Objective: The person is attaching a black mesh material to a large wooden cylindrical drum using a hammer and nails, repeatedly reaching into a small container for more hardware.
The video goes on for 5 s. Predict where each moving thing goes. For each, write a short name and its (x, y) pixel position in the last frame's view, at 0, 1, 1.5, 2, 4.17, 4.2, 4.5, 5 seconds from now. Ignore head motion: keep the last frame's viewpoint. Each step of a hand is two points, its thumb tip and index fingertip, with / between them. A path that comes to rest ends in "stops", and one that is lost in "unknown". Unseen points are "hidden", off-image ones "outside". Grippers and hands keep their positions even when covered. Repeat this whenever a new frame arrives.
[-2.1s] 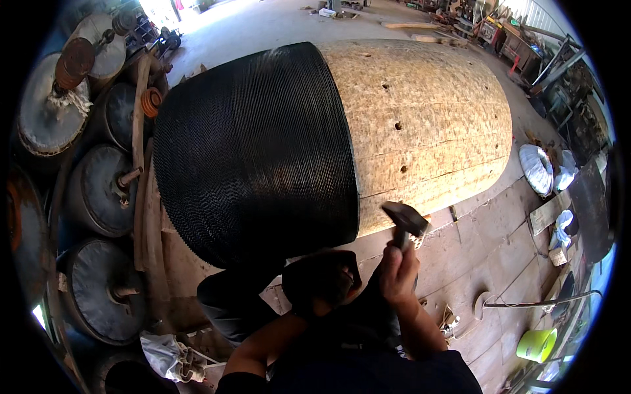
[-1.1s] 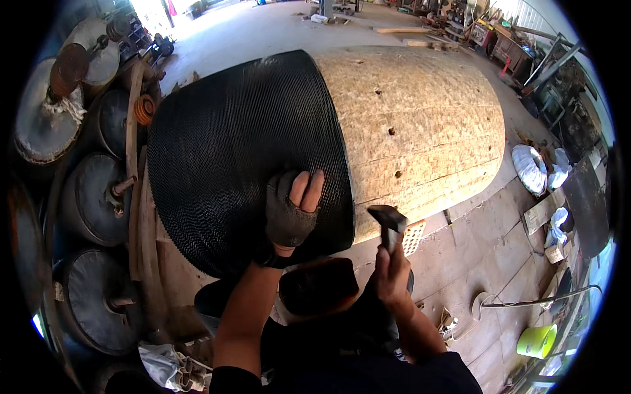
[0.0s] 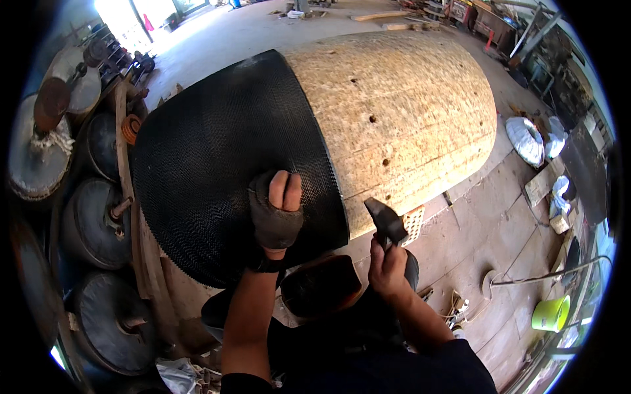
hammer with steel head: (385, 230) (370, 239) (367, 244) (361, 242) (366, 245) (373, 252) (367, 240) (398, 265)
large wooden drum half covered in black mesh: (315, 147) (315, 162) (315, 166) (312, 171) stops
left hand: (288, 186)/(298, 176) (336, 232)/(344, 215) (335, 235)/(342, 216) (341, 232)/(339, 206) (340, 295)/(338, 286) (342, 295)/(340, 286) (329, 270)/(329, 260) (300, 219)/(307, 210)
right hand: (370, 242)/(377, 238) (369, 260)/(376, 254) (367, 262)/(371, 257) (361, 261)/(368, 254) (367, 263)/(367, 261) (369, 266)/(368, 263) (366, 261)/(369, 255) (371, 265)/(373, 255)

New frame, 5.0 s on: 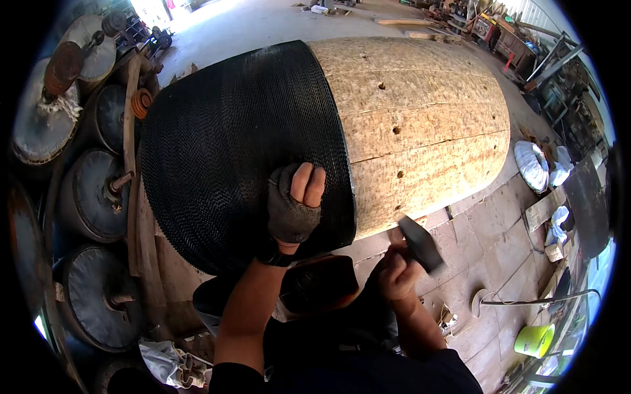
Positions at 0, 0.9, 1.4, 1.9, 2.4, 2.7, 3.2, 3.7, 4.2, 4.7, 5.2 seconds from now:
hammer with steel head: (416, 249) (381, 223) (423, 249) (378, 216) (403, 236) (384, 229) (377, 242) (379, 238) (386, 235) (380, 237) (396, 247)
large wooden drum half covered in black mesh: (329, 144) (329, 143) (330, 143) (328, 143) (333, 145) (336, 154) (340, 163) (338, 173) stops
left hand: (313, 181)/(324, 168) (314, 181)/(324, 166) (315, 182)/(325, 164) (315, 180)/(326, 163) (314, 176)/(325, 161) (311, 175)/(322, 157) (352, 232)/(360, 214) (356, 228)/(354, 201) (361, 232)/(355, 205) (349, 302)/(348, 290) (348, 300)/(348, 290)
right hand: (386, 246)/(389, 236) (381, 245)/(382, 245) (392, 248)/(388, 246) (376, 241)/(382, 235) (385, 242)/(387, 236) (380, 250)/(388, 250) (374, 263)/(384, 258) (377, 260)/(383, 253) (384, 258)/(388, 251) (384, 257)/(385, 255) (393, 265)/(387, 265)

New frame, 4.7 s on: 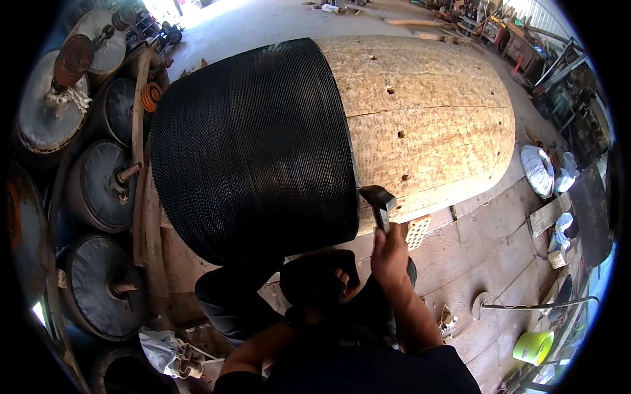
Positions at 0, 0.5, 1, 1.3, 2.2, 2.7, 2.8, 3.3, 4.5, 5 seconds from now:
hammer with steel head: (380, 210) (397, 220) (434, 240) (434, 241) (415, 223) (388, 217) (388, 222) (385, 237) (406, 247) (394, 238)
large wooden drum half covered in black mesh: (336, 139) (336, 139) (336, 139) (336, 138) (338, 137) (347, 148) (346, 147) (349, 153) (350, 162) (350, 162)
left hand: (345, 288)/(345, 275) (345, 286)/(346, 275) (350, 267)/(354, 249) (312, 178)/(318, 165) (313, 175)/(323, 161) (301, 173)/(313, 153) (308, 179)/(321, 160) (362, 226)/(371, 207) (354, 295)/(355, 281) (355, 294)/(357, 280)
right hand: (384, 232)/(385, 231) (393, 239)/(387, 241) (401, 239)/(397, 240) (398, 237)/(394, 239) (400, 240)/(398, 235) (385, 234)/(391, 228) (384, 239)/(392, 237) (382, 256)/(390, 255) (398, 263)/(395, 260) (391, 255)/(392, 253)

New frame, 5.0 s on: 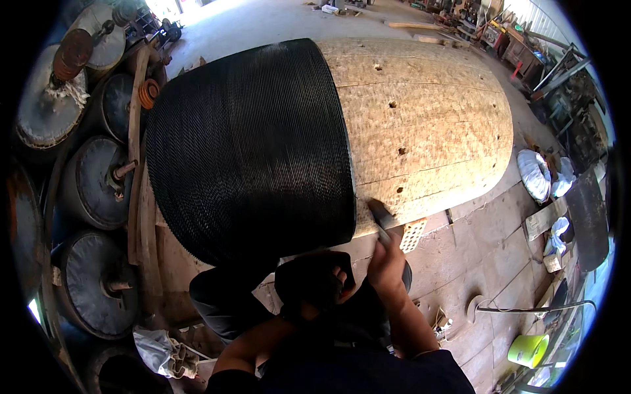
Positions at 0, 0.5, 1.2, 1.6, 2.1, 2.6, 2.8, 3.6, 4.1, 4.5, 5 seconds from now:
hammer with steel head: (383, 223) (385, 229) (387, 230) (413, 243) (394, 224) (383, 242) (388, 251) (382, 244) (393, 243) (388, 244) (396, 243)
large wooden drum half covered in black mesh: (333, 141) (333, 141) (334, 139) (337, 139) (338, 140) (343, 148) (341, 153) (345, 158) (343, 166) stops
left hand: (341, 288)/(343, 273) (348, 280)/(345, 270) (312, 186)/(316, 182) (316, 188)/(322, 182) (315, 188)/(322, 181) (311, 183)/(318, 174) (307, 179)/(316, 170) (355, 230)/(368, 210) (361, 227)/(367, 201) stops
right hand: (379, 242)/(381, 240) (380, 247)/(381, 249) (384, 248)/(385, 247) (386, 245)/(390, 244) (383, 244)/(388, 245) (377, 267)/(384, 262) (385, 270)/(394, 266) (378, 268)/(386, 263) (385, 265)/(390, 260) stops

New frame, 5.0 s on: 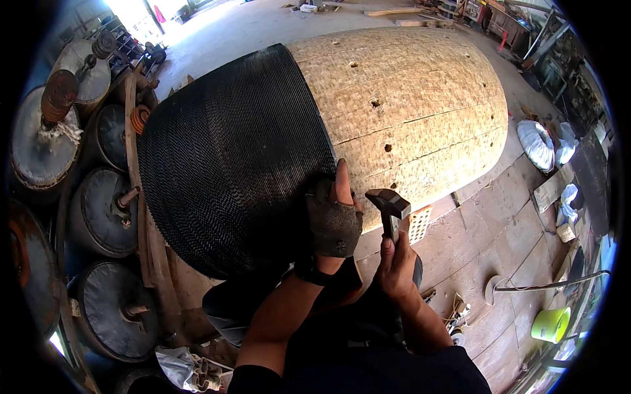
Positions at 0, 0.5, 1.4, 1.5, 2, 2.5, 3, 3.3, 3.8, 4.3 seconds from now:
hammer with steel head: (389, 215) (382, 216) (393, 215) (391, 216) (383, 221) (373, 214) (370, 212) (372, 211) (412, 234) (374, 211)
left hand: (349, 199)/(343, 161) (344, 201)/(339, 165) (346, 203)/(339, 171) (339, 212)/(336, 190) (341, 204)/(342, 197) (343, 204)/(344, 197) (352, 202)/(345, 196) (350, 217)/(338, 199) (347, 290)/(345, 278) (348, 286)/(347, 275)
right hand: (384, 239)/(387, 235) (382, 241)/(386, 236) (386, 241)/(388, 239) (387, 243)/(388, 242) (382, 247)/(382, 249) (376, 240)/(377, 241) (373, 240)/(380, 236) (375, 239)/(381, 236) (392, 249)/(390, 246) (384, 240)/(385, 243)

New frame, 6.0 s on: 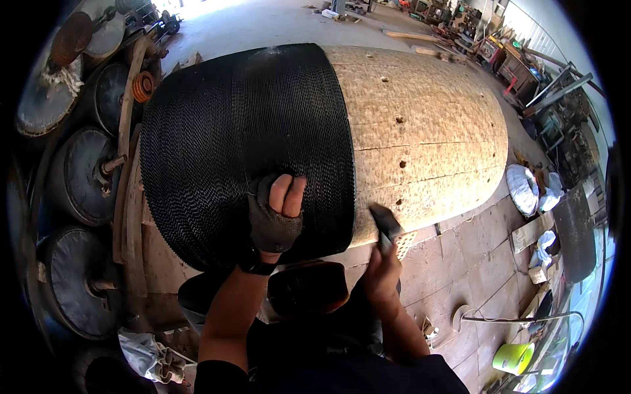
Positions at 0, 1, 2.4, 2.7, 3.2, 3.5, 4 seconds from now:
hammer with steel head: (385, 230) (370, 248) (388, 248) (384, 240) (383, 238) (393, 254) (388, 252)
large wooden drum half covered in black mesh: (330, 149) (342, 166) (336, 173) stops
left hand: (294, 190)/(301, 178) (347, 235)/(358, 213) (338, 297)/(337, 288) (340, 297)/(340, 289) (339, 297)/(340, 286) (338, 275)/(342, 261) (322, 221)/(334, 213)
right hand: (376, 248)/(379, 246) (367, 269)/(373, 268) (380, 268)/(374, 270) (380, 262)/(375, 267) (379, 261)/(374, 267) (383, 272)/(384, 266) (377, 270)/(380, 270)

